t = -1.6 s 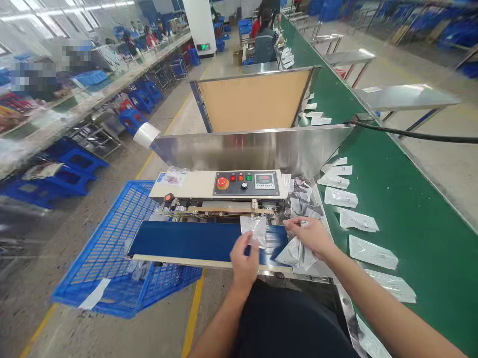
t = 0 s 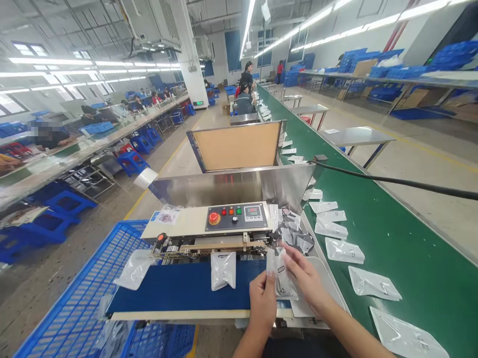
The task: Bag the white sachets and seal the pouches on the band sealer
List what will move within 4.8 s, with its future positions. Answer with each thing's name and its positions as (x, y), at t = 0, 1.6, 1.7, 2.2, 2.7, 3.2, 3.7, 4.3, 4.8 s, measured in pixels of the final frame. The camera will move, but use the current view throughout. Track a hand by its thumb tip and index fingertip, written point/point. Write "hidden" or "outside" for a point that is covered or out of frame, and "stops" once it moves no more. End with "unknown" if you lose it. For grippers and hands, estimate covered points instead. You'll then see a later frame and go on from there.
left hand: (275, 271)/(284, 282) (294, 297)/(285, 282) (323, 315)/(311, 299) outside outside outside outside outside outside

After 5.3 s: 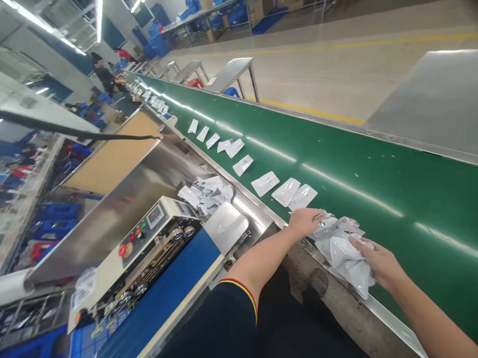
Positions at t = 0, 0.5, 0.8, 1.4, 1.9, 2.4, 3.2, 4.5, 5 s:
bunch of white pouches: (345, 251) (227, 197) (187, 192) (211, 198) (215, 198) (215, 198) (215, 198) hidden hidden
bunch of white pouches: hidden hidden hidden hidden hidden hidden hidden (433, 271) (457, 289)
left hand: (323, 216)/(326, 215) (192, 198)/(193, 194) (190, 195)/(179, 195) (191, 243)/(195, 235) (185, 247)/(192, 240) (183, 247)/(191, 241) (185, 248)/(192, 243) (327, 236)/(327, 235) (361, 241)/(357, 240)
right hand: (349, 236)/(356, 238) (226, 188)/(230, 185) (188, 191)/(193, 187) (207, 195)/(214, 173) (225, 172)/(228, 175) (231, 190)/(238, 188) (235, 187)/(238, 190) (476, 285)/outside outside

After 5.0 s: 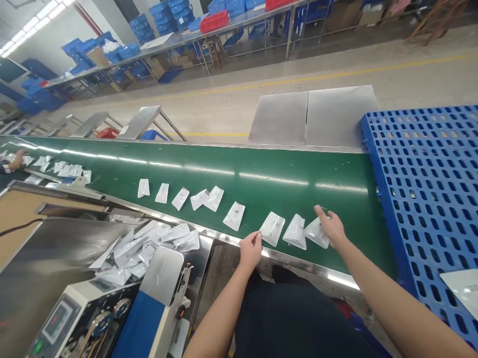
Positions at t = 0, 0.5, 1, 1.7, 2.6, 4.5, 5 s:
bunch of white pouches: (317, 233) (330, 263) (307, 248) (293, 272) hidden (156, 305) (171, 285)
white pouch: (234, 216) (234, 216) (234, 216) (254, 242) (123, 335) outside hidden
white pouch: hidden hidden hidden hidden hidden outside (121, 335)
left hand: (260, 234)/(262, 233) (244, 246)/(247, 246) (235, 250)/(238, 249) (247, 241)/(252, 240) (126, 320)/(139, 318) outside/(122, 331) (123, 322)/(138, 322)
right hand: (313, 210)/(322, 209) (312, 234)/(320, 235) (303, 226)/(307, 227) (271, 252)/(271, 243) unknown

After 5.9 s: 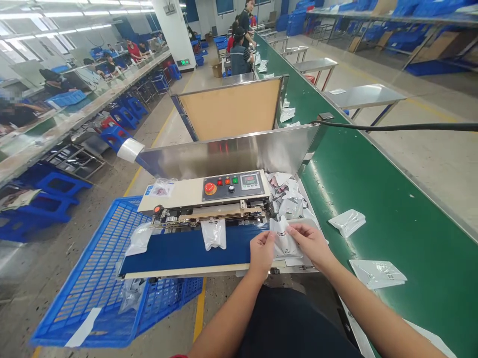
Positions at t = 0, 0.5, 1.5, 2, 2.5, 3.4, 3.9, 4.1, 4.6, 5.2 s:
bunch of white pouches: (284, 239) (268, 229) hidden hidden hidden hidden hidden hidden hidden hidden
bunch of white pouches: hidden hidden outside outside outside outside outside (403, 292) (285, 198) (281, 196)
white pouch: hidden hidden (383, 254) (383, 254) (383, 254) (427, 304) (453, 345) (361, 313) (237, 256) (238, 257)
left hand: (276, 231)/(277, 232) (258, 217)/(260, 224) (329, 260)/(321, 256) (384, 291)/(364, 283) (380, 297)/(362, 288) (413, 287)/(408, 290) (398, 315)/(389, 308) (327, 297)/(321, 290) (233, 259)/(237, 256) (238, 256)/(244, 254)
right hand: (287, 227)/(287, 231) (272, 217)/(277, 223) outside outside outside outside outside (403, 278)/(404, 280) (277, 192)/(283, 190) (272, 199)/(281, 183)

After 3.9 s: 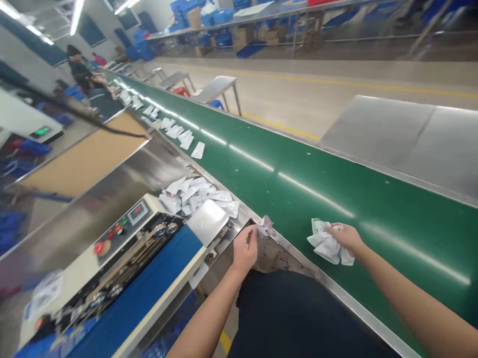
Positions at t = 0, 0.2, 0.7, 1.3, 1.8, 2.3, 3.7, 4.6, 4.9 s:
bunch of white pouches: (329, 242) (273, 208) (183, 207) (180, 208) (184, 205) stops
white pouch: (264, 227) (217, 256) (115, 305) (91, 312) (101, 308) (82, 304) outside stops
white pouch: hidden hidden hidden hidden hidden (153, 222) (112, 278) (9, 354) (9, 354)
left hand: (256, 230)/(259, 228) (216, 259)/(223, 255) (142, 302)/(156, 292) (141, 297)/(157, 285) (146, 294)/(160, 283) (144, 282)/(161, 272) (164, 254)/(176, 244) (137, 280)/(143, 276) (147, 263)/(158, 255)
right hand: (322, 227)/(327, 228) (269, 200)/(273, 200) (174, 208)/(182, 201) (175, 216)/(179, 196) (187, 206)/(200, 183) (182, 195)/(191, 189) (165, 242)/(177, 234) (201, 205)/(210, 201) (187, 206)/(194, 207)

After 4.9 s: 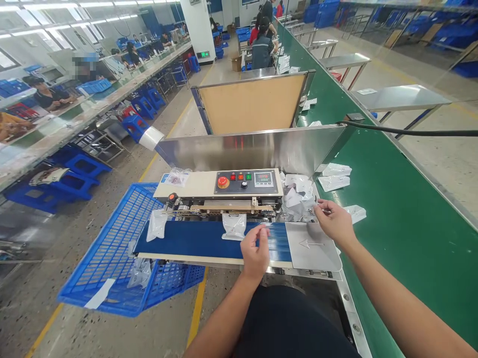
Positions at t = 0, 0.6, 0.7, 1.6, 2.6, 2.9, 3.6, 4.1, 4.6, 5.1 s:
white pouch: (310, 211) (320, 242) (312, 237) (159, 217) (159, 217) (159, 217) hidden hidden hidden hidden
white pouch: hidden hidden hidden (302, 206) (284, 225) (263, 227) (212, 228) (212, 228) (212, 228) hidden
white pouch: hidden hidden hidden hidden hidden (295, 208) (317, 238) (299, 238) (261, 226) (228, 225)
white pouch: hidden hidden hidden hidden hidden hidden hidden (423, 330) (423, 330) (412, 333)
left hand: (264, 229)/(267, 226) (300, 231)/(296, 246) (292, 222)/(291, 235) (258, 231)/(255, 222) (274, 217)/(275, 228) (254, 219)/(256, 224) (304, 236)/(309, 234) (289, 223)/(289, 233) (251, 216)/(252, 219) (251, 238)/(252, 236)
right hand: (313, 207)/(316, 212) (314, 236)/(313, 239) (312, 226)/(312, 233) (310, 203)/(310, 205) (292, 215)/(299, 214) (292, 196)/(296, 197) (314, 223)/(325, 229) (308, 228)/(309, 238) (284, 225)/(285, 230) (410, 308)/(416, 327)

